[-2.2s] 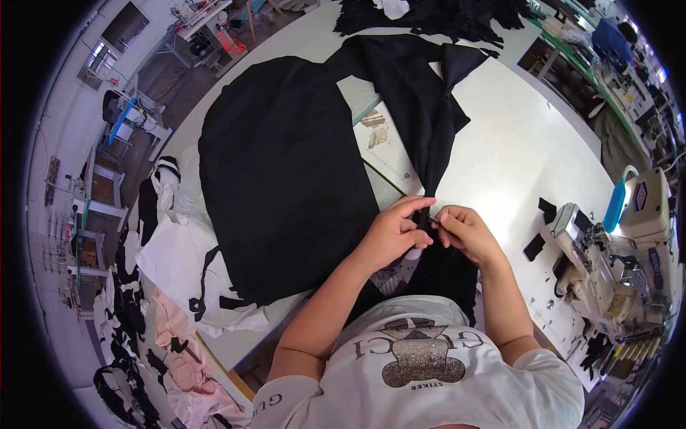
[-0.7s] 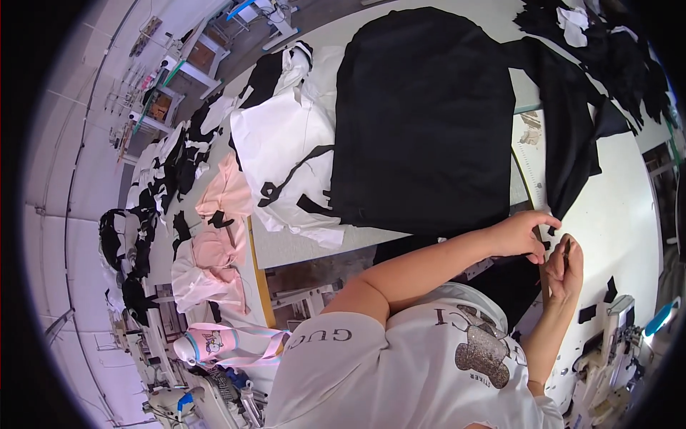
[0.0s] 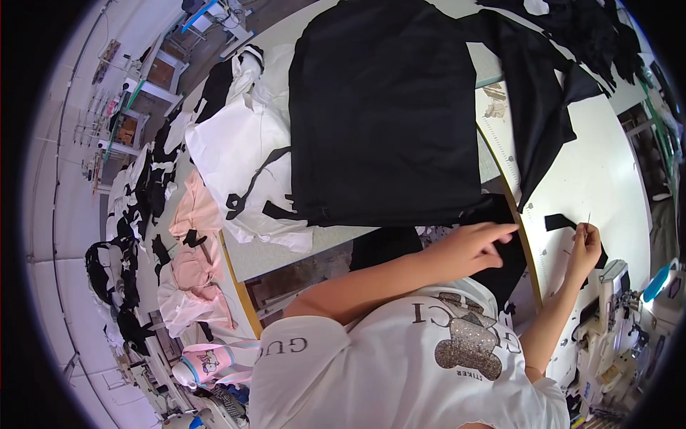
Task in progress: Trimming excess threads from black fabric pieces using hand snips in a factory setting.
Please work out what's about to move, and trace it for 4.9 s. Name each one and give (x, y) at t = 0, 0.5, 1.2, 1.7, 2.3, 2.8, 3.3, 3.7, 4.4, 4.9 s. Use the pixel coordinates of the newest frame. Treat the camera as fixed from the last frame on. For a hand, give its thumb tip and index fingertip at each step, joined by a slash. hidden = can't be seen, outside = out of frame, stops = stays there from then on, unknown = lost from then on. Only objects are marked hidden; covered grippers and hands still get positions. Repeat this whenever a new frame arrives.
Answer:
black thread snips: (585, 230) (464, 212) (311, 242) (304, 241) (481, 194) (523, 194) (614, 64) hidden hidden (565, 171)
large black fabric panel: (538, 102) (538, 102) (538, 102) (538, 102) (538, 102) (541, 95) (560, 84) (575, 66) (545, 45) (391, 103)
left hand: (494, 263)/(513, 222) (304, 224)/(294, 209) (292, 233)/(287, 225) (288, 240)/(287, 231) (292, 198)/(294, 184) (493, 183)/(504, 175) (581, 62)/(578, 44) (520, 7)/(523, 5) outside (313, 69)/(324, 64)
right hand: (582, 224)/(582, 224) (474, 212)/(454, 211) (314, 231)/(300, 249) (302, 227)/(301, 246) (464, 189)/(461, 186) (531, 203)/(532, 192) (607, 69)/(608, 54) unknown

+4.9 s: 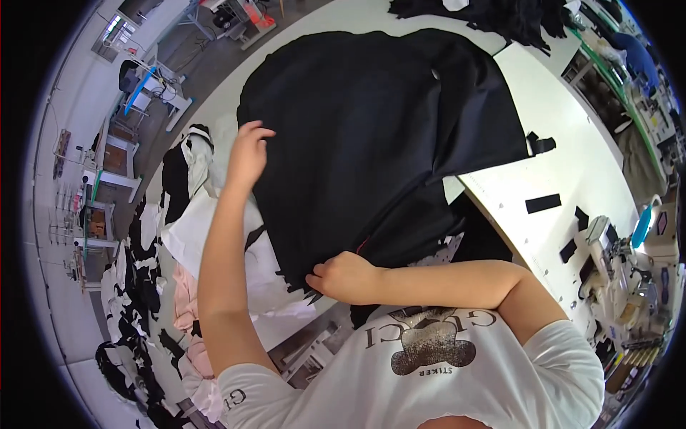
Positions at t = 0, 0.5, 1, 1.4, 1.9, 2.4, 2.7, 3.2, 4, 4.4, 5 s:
black thread snips: (524, 184) (459, 186) (440, 185) (463, 201) (468, 195) (447, 202) (443, 200) (484, 192) (584, 108) (619, 56) (632, 65)
large black fabric panel: (477, 102) (479, 112) (476, 115) (479, 126) (484, 132) (491, 136) (488, 136) (502, 126) (530, 119) (557, 100) (486, 75)
left hand: (260, 142)/(269, 134) (294, 153)/(278, 141) (251, 156)/(250, 149) (391, 210)/(394, 193) (420, 209)/(410, 188) (426, 217)/(437, 188) (426, 223)/(435, 190) (453, 195)/(472, 165) (521, 89)/(532, 69) (550, 119)/(548, 104) (345, 12)/(325, 10)
right hand: (327, 287)/(321, 282) (446, 184)/(440, 177) (432, 187)/(434, 179) (449, 200)/(449, 192) (471, 193)/(452, 204) (446, 213)/(443, 221) (437, 207)/(439, 212) (477, 197)/(482, 184) (563, 96)/(560, 101) (601, 43)/(600, 56) unknown

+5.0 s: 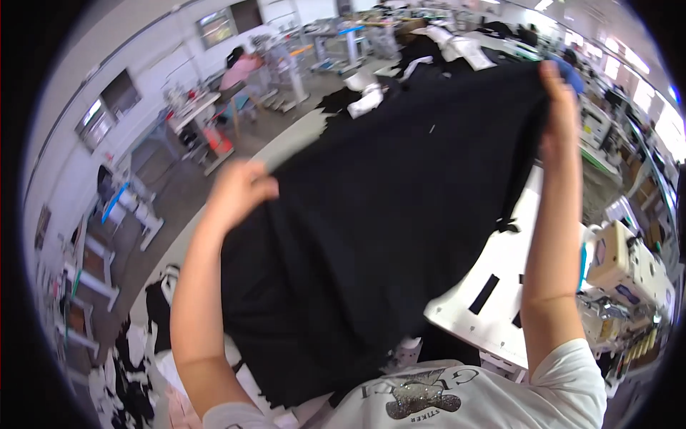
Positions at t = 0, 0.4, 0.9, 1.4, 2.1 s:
black thread snips: (489, 174) (467, 222) (335, 384) (401, 325) (392, 301)
large black fabric panel: (391, 209) (319, 224) (290, 304) (295, 307) (296, 308)
left hand: (267, 189)/(252, 189) (171, 188)/(171, 183) (241, 324)/(245, 317) (311, 397)/(305, 384) (281, 379)/(284, 378)
right hand: (540, 60)/(526, 68) (435, 260)/(430, 233) (341, 383)/(323, 380) (397, 331)/(390, 325) (380, 310)/(385, 313)

